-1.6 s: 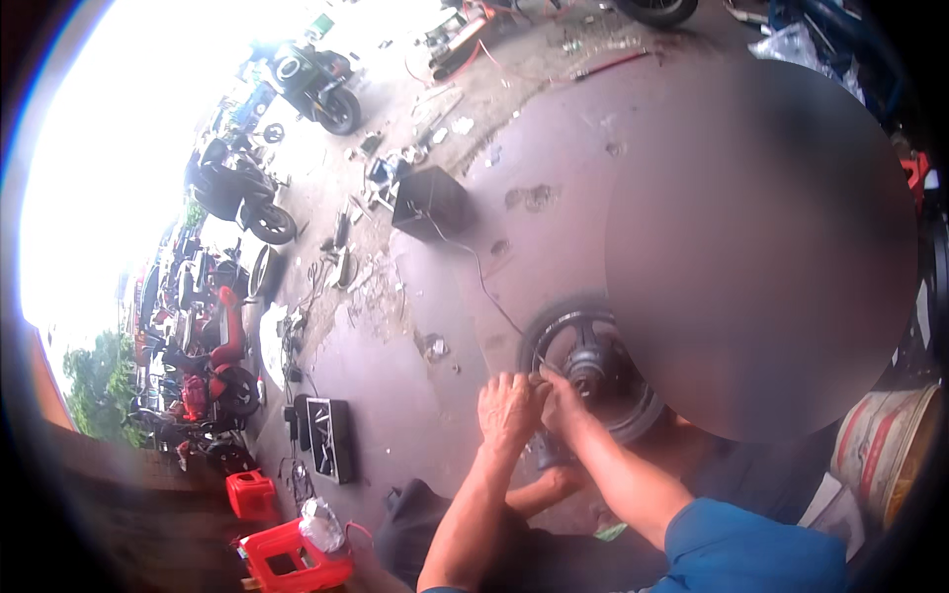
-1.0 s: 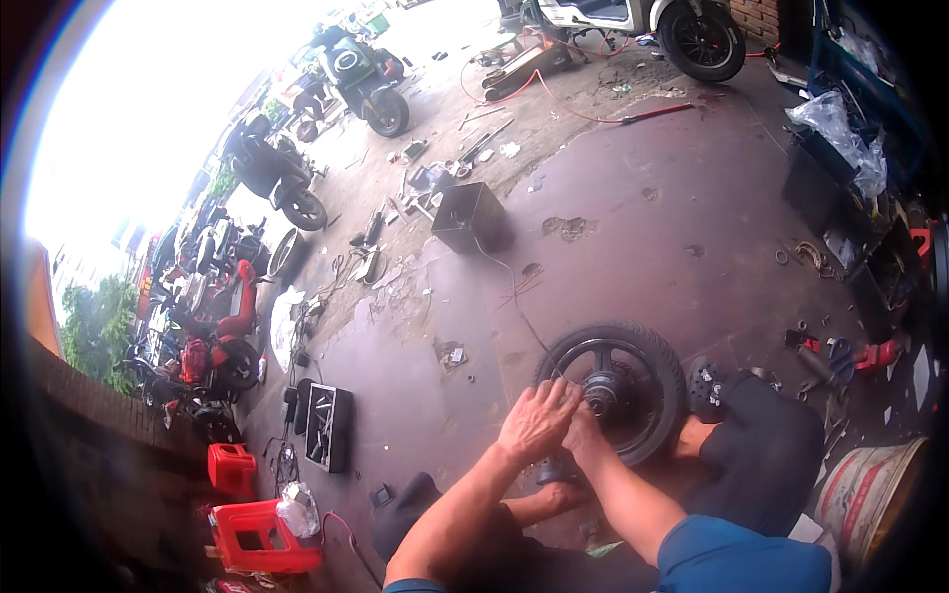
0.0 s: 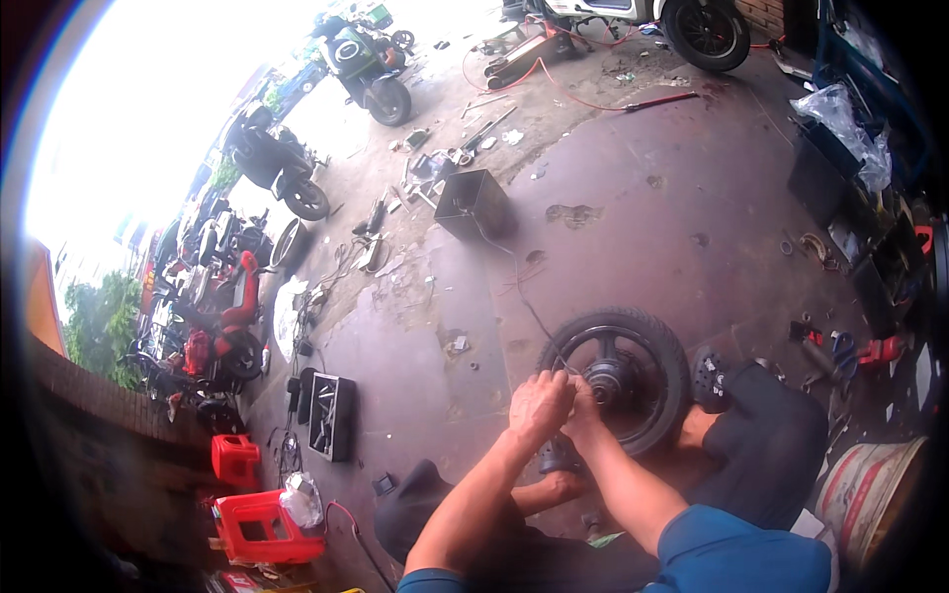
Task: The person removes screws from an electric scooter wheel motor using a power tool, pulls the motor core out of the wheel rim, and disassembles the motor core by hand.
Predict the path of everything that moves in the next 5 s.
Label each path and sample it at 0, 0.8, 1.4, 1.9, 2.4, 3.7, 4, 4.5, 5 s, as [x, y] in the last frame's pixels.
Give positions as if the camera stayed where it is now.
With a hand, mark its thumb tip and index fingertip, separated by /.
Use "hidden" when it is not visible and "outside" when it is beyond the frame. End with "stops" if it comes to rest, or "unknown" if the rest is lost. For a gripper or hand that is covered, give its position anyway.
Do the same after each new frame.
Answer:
black T-handle hex key: hidden hidden hidden hidden hidden [535, 351] [527, 367] [504, 390] [489, 473]
left hand: [569, 394]/[561, 384] [562, 394]/[555, 392] [568, 412]/[574, 384] [545, 373]/[556, 377] [585, 389]/[583, 374] [566, 347]/[561, 344] [562, 346]/[564, 352] [532, 360]/[538, 369] [517, 452]/[528, 460]
right hand: [566, 376]/[558, 376] [568, 371]/[556, 377] [564, 377]/[556, 380] [585, 350]/[582, 344] [598, 381]/[593, 371] [593, 353]/[588, 350] [593, 355]/[588, 352] [589, 357]/[586, 356] [688, 300]/[689, 300]

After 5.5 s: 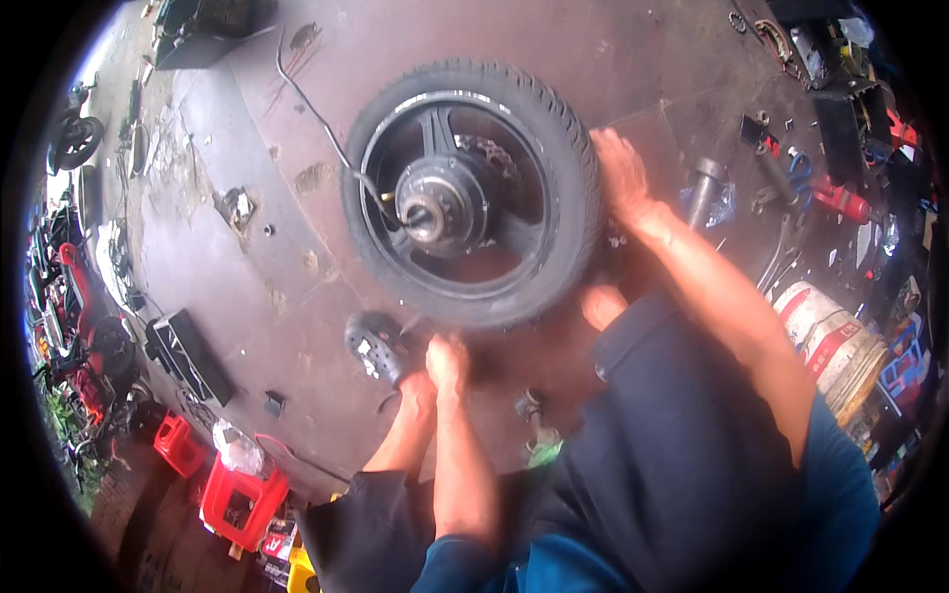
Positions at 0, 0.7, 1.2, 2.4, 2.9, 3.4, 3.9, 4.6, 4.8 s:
scooter wheel with black tire: [470, 194] [467, 192] [271, 171] [229, 197] [228, 196] [227, 196] [241, 190] [254, 201] [256, 204]
left hand: [459, 330]/[446, 337] [492, 330]/[458, 321] [343, 278]/[257, 242] [168, 252]/[161, 246] [165, 249]/[157, 239] [165, 248]/[156, 239] [164, 246]/[158, 242] [172, 268]/[178, 261] [175, 269]/[181, 262]
right hand: [586, 163]/[585, 150] [546, 213]/[540, 198] [426, 200]/[403, 181] [262, 170]/[263, 149] [255, 169]/[256, 145] [253, 167]/[256, 143] [255, 152]/[260, 132] [332, 114]/[338, 105] [336, 127]/[341, 119]

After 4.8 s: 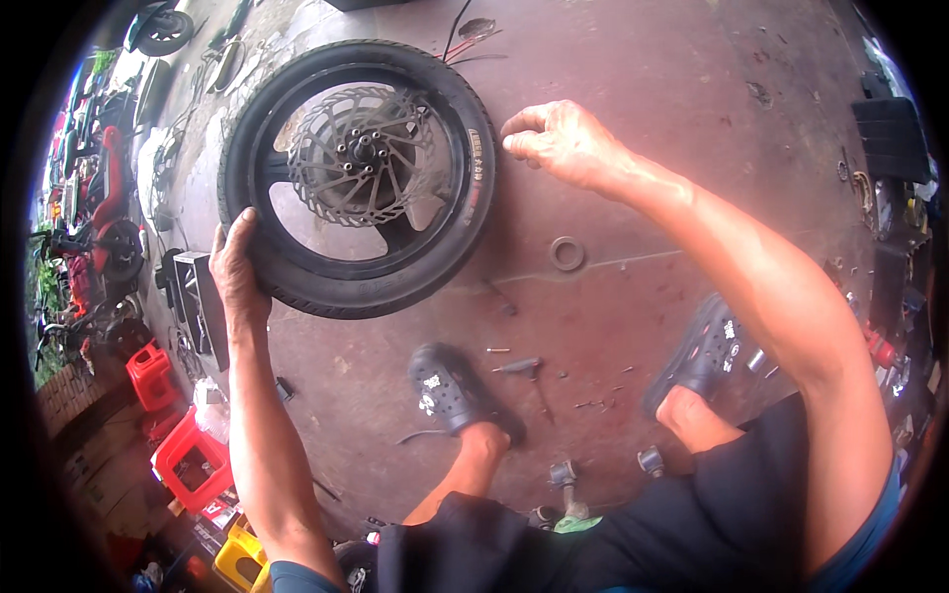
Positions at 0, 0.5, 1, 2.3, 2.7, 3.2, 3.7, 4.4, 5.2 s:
scooter wheel with black tire: [357, 178] [362, 182] [589, 79] [616, 198] [619, 200] [615, 206] [616, 207] [610, 199] [640, 201]
green motor core with cable: hidden hidden hidden [641, 191] [654, 194] [651, 200] [638, 192] [750, 202] [549, 313]
left hand: [243, 210]/[250, 205] [247, 219]/[253, 214] [646, 230]/[584, 67] [513, 171]/[491, 187] [514, 168]/[480, 182] [511, 166]/[502, 183] [576, 162]/[532, 139] [657, 114]/[653, 143] [403, 286]/[445, 321]
right hand: [516, 141]/[511, 133] [513, 129]/[512, 126] outside/[638, 18] [758, 181]/[741, 172] [762, 178]/[740, 179] [750, 186]/[732, 189] [743, 186]/[744, 196] [735, 186]/[733, 190] [640, 300]/[622, 276]

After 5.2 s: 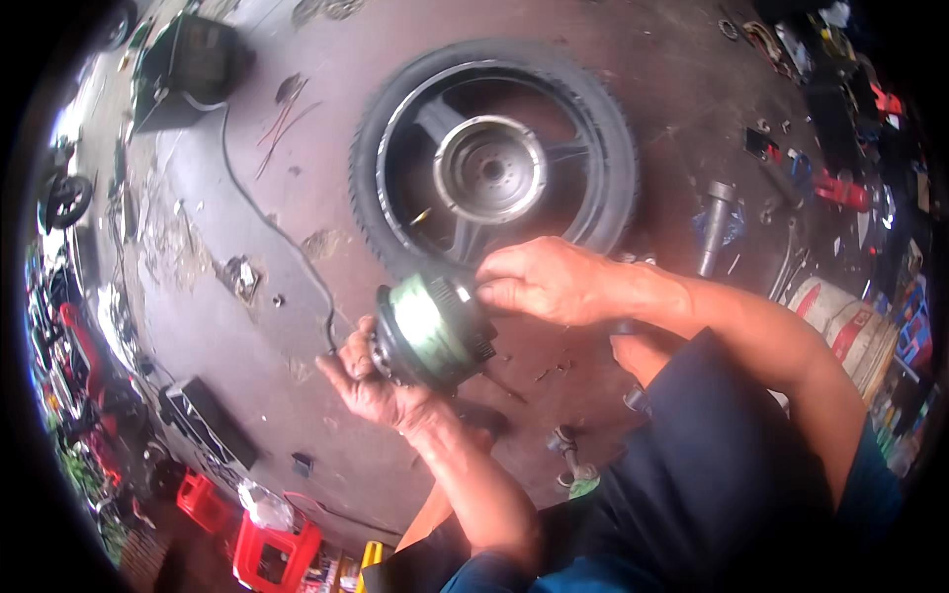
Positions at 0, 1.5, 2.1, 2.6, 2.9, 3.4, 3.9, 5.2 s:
scooter wheel with black tire: [494, 170] [494, 170] [494, 170] [494, 170] [496, 169] [542, 198] [550, 192] [545, 158]
green motor core with cable: [430, 331] [384, 341] [399, 337] [399, 341] [386, 345] stops
left hand: [316, 354]/[356, 370] [337, 347]/[357, 333] [338, 346]/[357, 330] [335, 352]/[349, 340] [424, 288]/[402, 276] [543, 247]/[549, 206] [541, 248]/[564, 183] [331, 382]/[340, 376]
right hand: [496, 289]/[485, 265] [451, 328]/[440, 311] [459, 341]/[463, 324] [600, 102]/[626, 67] [615, 117]/[601, 115] [706, 181]/[683, 110] [701, 173]/[685, 114] [656, 52]/[637, 39]

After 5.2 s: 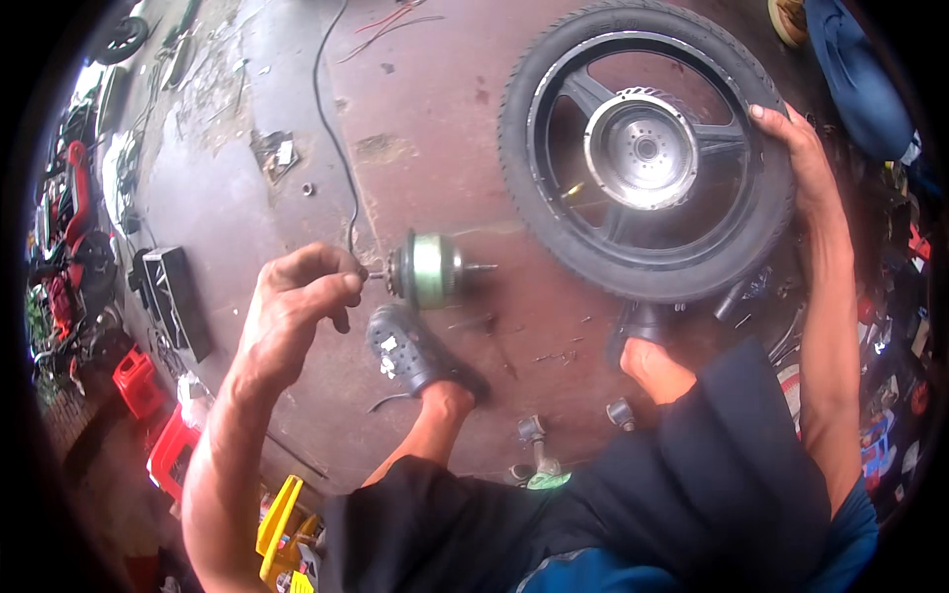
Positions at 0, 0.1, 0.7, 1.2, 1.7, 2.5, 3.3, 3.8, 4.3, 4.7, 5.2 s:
scooter wheel with black tire: [647, 151] [650, 147] [645, 158] [648, 157] [647, 156] [638, 159] [643, 165] [630, 122] [611, 119] [592, 109] [608, 116]
left hand: [359, 280]/[365, 279] [350, 298]/[358, 298] [580, 228]/[576, 226] [603, 162]/[601, 140] [627, 175]/[622, 164] [629, 178]/[621, 172] [643, 158]/[635, 161] [534, 276]/[529, 274] [523, 282]/[516, 285] [508, 459]/[507, 441] [534, 585]/[541, 545]
right hand: [762, 111]/[743, 94] [760, 105]/[744, 87] [756, 119]/[742, 108] [761, 128]/[746, 112] [760, 133]/[749, 116] [755, 136]/[746, 121] [765, 125]/[746, 105] [729, 56]/[722, 48] [695, 46]/[696, 41] [684, 48]/[689, 12] [520, 272]/[520, 249]

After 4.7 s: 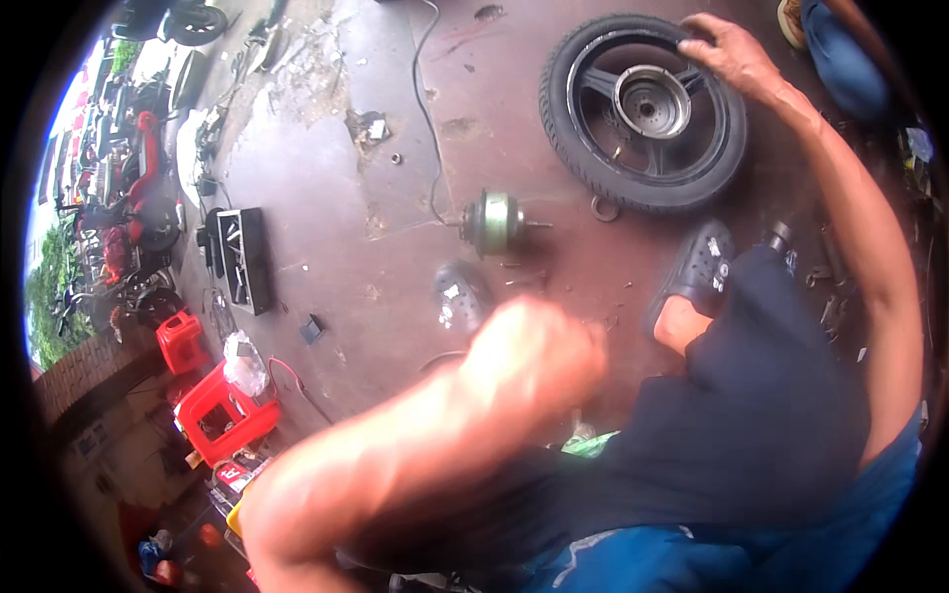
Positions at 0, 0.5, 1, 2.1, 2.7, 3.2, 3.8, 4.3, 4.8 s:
green motor core with cable: [495, 222] [510, 225] [510, 224] [476, 235] [450, 242] [457, 249] [454, 248] [461, 254] [479, 259]
left hand: [561, 364]/[562, 348] [576, 447]/[588, 393] [505, 252]/[483, 225] [426, 211]/[446, 211] [420, 225]/[443, 223] [423, 230]/[439, 229] [429, 236]/[443, 231] [447, 240]/[461, 233] [444, 239]/[458, 233]
right hand: [697, 51]/[702, 25] [583, 235]/[585, 219] [557, 241]/[562, 236] [520, 247]/[525, 242] [500, 251]/[508, 239] [495, 255]/[514, 269] [462, 261]/[492, 221] [483, 274]/[501, 227] [488, 277]/[496, 233]

